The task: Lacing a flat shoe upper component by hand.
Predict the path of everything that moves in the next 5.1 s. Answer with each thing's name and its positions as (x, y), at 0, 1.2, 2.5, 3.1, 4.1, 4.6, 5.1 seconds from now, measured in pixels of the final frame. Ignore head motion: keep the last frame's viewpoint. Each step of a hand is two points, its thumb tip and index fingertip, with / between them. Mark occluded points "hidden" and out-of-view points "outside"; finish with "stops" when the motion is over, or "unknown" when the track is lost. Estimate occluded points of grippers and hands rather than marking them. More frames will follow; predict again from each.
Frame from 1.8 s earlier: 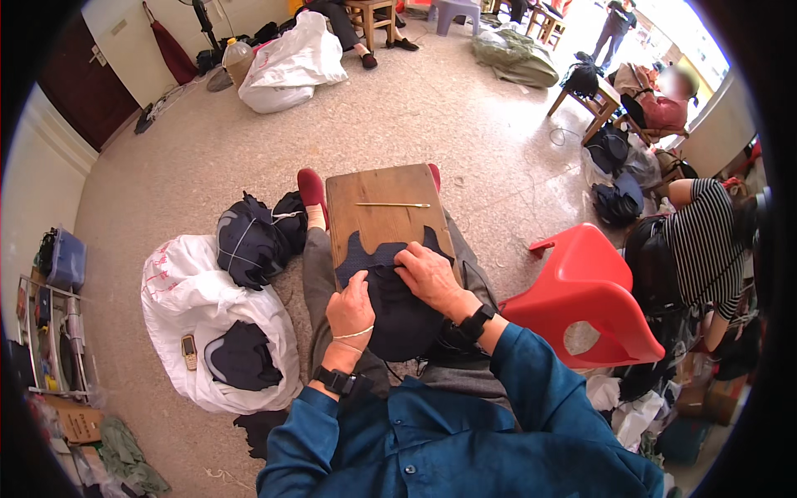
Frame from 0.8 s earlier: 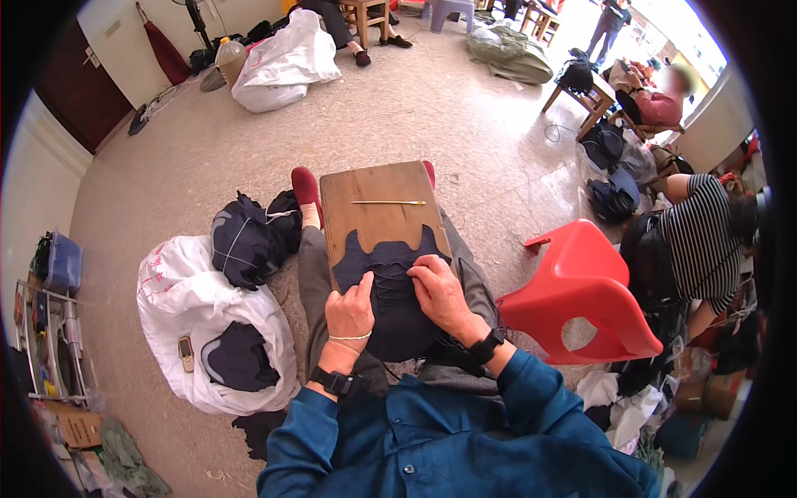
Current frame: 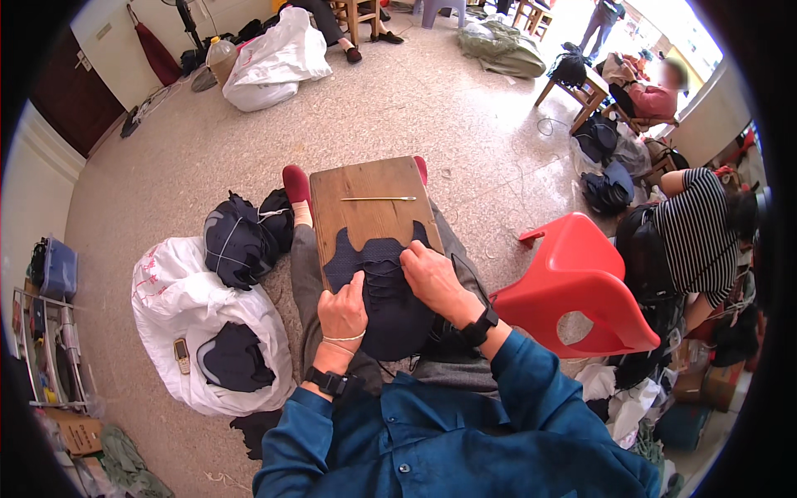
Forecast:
left hand: (355, 290)/(359, 271) (359, 285)/(361, 277) (358, 297)/(370, 279) (364, 269)/(361, 264) (356, 266)/(351, 264) (356, 265)/(353, 265) (357, 273)/(354, 268)
right hand: (406, 265)/(409, 262) (384, 286)/(385, 280) (412, 284)/(405, 271) (408, 274)/(404, 266) (373, 279)/(374, 275) (379, 269)/(379, 266) (379, 264)/(379, 266)

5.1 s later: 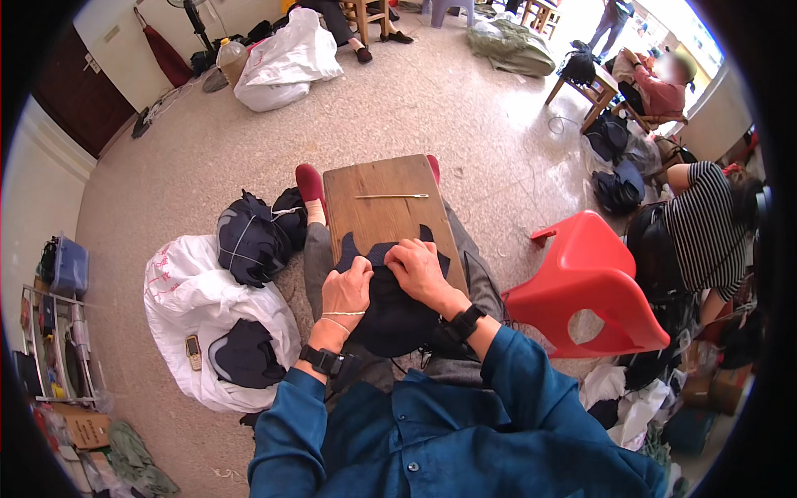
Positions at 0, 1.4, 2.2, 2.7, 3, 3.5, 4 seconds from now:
left hand: (370, 271)/(367, 266) (366, 269)/(363, 259) (376, 277)/(373, 276) (373, 280)/(374, 272) (370, 279)/(375, 269) (369, 300)/(372, 286) (359, 303)/(362, 292)
right hand: (391, 261)/(392, 263) (416, 289)/(410, 280) (411, 284)/(415, 281) (410, 284)/(412, 280) (412, 279)/(411, 276) (410, 283)/(412, 275) (415, 300)/(416, 282)

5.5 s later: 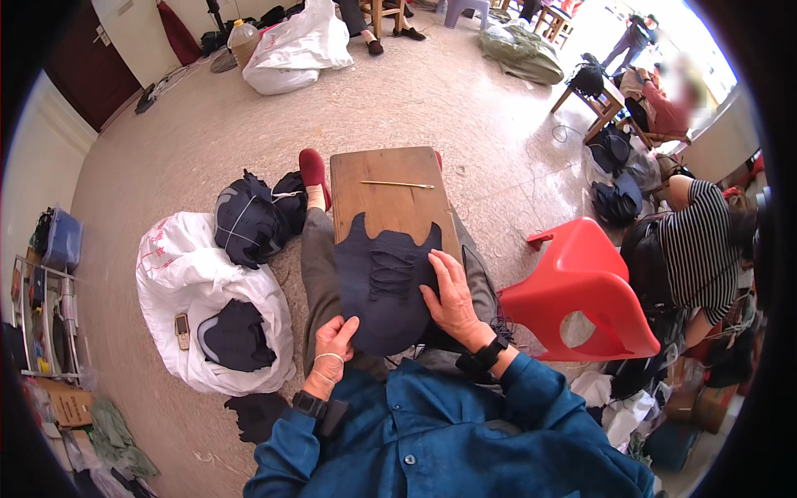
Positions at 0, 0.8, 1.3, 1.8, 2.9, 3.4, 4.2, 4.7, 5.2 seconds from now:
left hand: (357, 318)/(345, 332) (355, 321)/(342, 335) (356, 321)/(346, 336) (355, 321)/(345, 336) (358, 321)/(350, 337) (363, 321)/(361, 331) stops

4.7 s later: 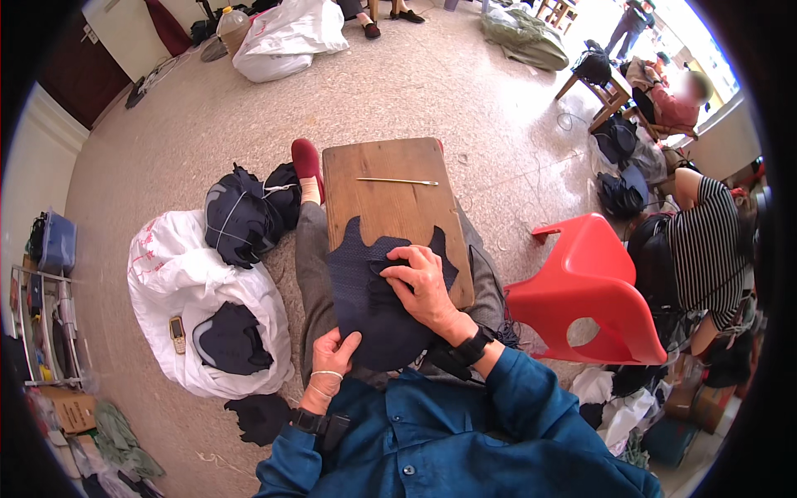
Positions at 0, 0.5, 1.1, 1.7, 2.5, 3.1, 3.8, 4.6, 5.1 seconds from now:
left hand: (360, 331)/(360, 338) (358, 332)/(357, 341) (358, 335)/(358, 339) (357, 333)/(347, 348) (332, 322)/(332, 336) (369, 272)/(363, 267) stops
right hand: (391, 278)/(388, 274) (393, 280)/(385, 274) (404, 265)/(403, 261) (444, 278)/(439, 273) (447, 275)/(442, 270) (446, 276)/(441, 271) (435, 286)/(427, 275) (390, 268)/(394, 264) (419, 266)/(418, 257)

